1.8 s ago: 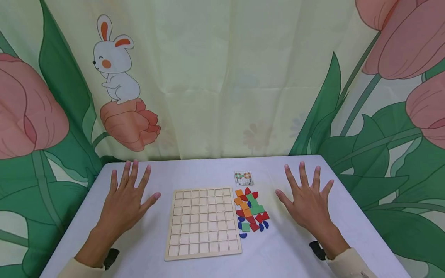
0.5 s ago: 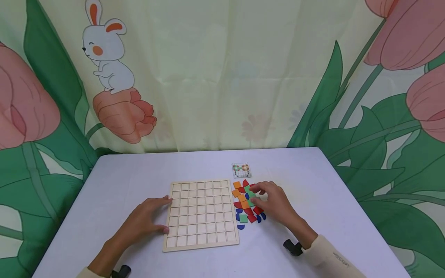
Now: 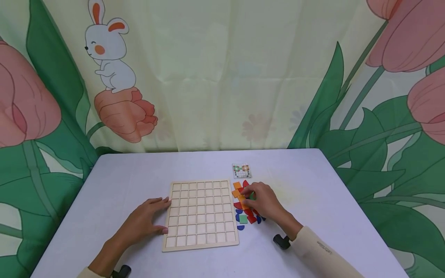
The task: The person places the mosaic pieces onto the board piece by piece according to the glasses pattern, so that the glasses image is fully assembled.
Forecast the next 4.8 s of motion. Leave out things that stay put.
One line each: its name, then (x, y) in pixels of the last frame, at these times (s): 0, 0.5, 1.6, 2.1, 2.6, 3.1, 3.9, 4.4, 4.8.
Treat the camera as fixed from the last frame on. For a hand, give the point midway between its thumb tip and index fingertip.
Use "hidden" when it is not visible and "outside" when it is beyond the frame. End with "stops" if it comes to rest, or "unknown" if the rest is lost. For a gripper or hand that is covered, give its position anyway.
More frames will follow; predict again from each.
orange square tile: (241, 198) (241, 198) (236, 198) (227, 198) stops
right hand: (243, 200) (244, 201) (238, 198) (229, 197) (228, 199) (232, 196) (244, 190) stops

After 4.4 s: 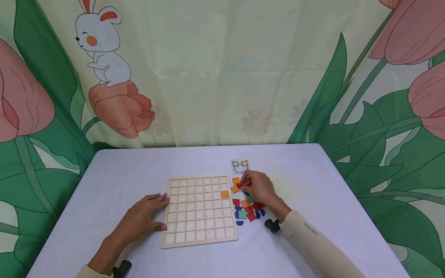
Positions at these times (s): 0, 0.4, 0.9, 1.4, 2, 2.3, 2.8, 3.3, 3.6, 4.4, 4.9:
red quarter-circle tile: (240, 185) (237, 185) (235, 185) (228, 185) (224, 187) stops
right hand: (243, 187) (240, 187) (235, 185) (228, 186) (224, 185) (223, 185) (225, 186) (227, 185) (235, 183) stops

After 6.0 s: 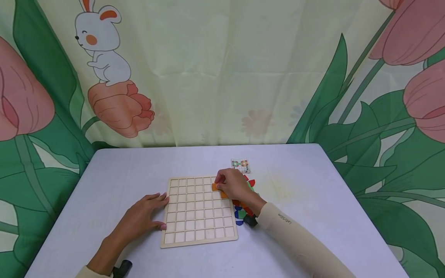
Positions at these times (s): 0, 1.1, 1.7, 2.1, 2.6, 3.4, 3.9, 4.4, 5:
red quarter-circle tile: (245, 178) (245, 178) (245, 178) (245, 178) (244, 179) (232, 180) (215, 185) (208, 187) (207, 189)
right hand: (217, 187) (231, 186) (243, 182) (246, 178) (246, 179) (234, 181) (218, 184) (210, 187) (210, 188)

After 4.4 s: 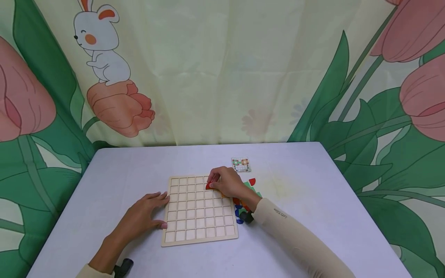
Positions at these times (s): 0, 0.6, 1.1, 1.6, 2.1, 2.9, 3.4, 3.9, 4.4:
orange square tile: (235, 188) (235, 188) (235, 188) (235, 188) (236, 188) (234, 186) (222, 187) (211, 192) (209, 194)
right hand: (211, 185) (210, 187) (215, 186) (233, 183) (237, 187) (235, 186) (223, 187) (213, 192) (210, 193)

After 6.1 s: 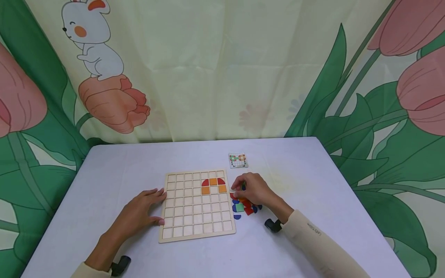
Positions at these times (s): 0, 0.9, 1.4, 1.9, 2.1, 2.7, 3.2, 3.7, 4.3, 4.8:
red quarter-circle tile: (234, 195) (233, 195) (222, 195) (209, 197) stops
right hand: (234, 193) (234, 196) (223, 195) (210, 198) (208, 198) (210, 196) (220, 190) (234, 185) (243, 191) (243, 198)

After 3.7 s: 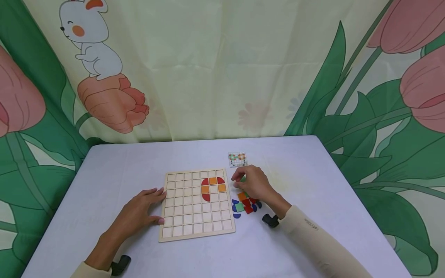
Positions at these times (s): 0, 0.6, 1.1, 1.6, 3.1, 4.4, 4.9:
orange square tile: (242, 196) (242, 196) (241, 197) (238, 196) (214, 197) stops
right hand: (234, 184) (243, 191) (243, 198) (239, 195) (216, 196) (237, 181) (250, 175)

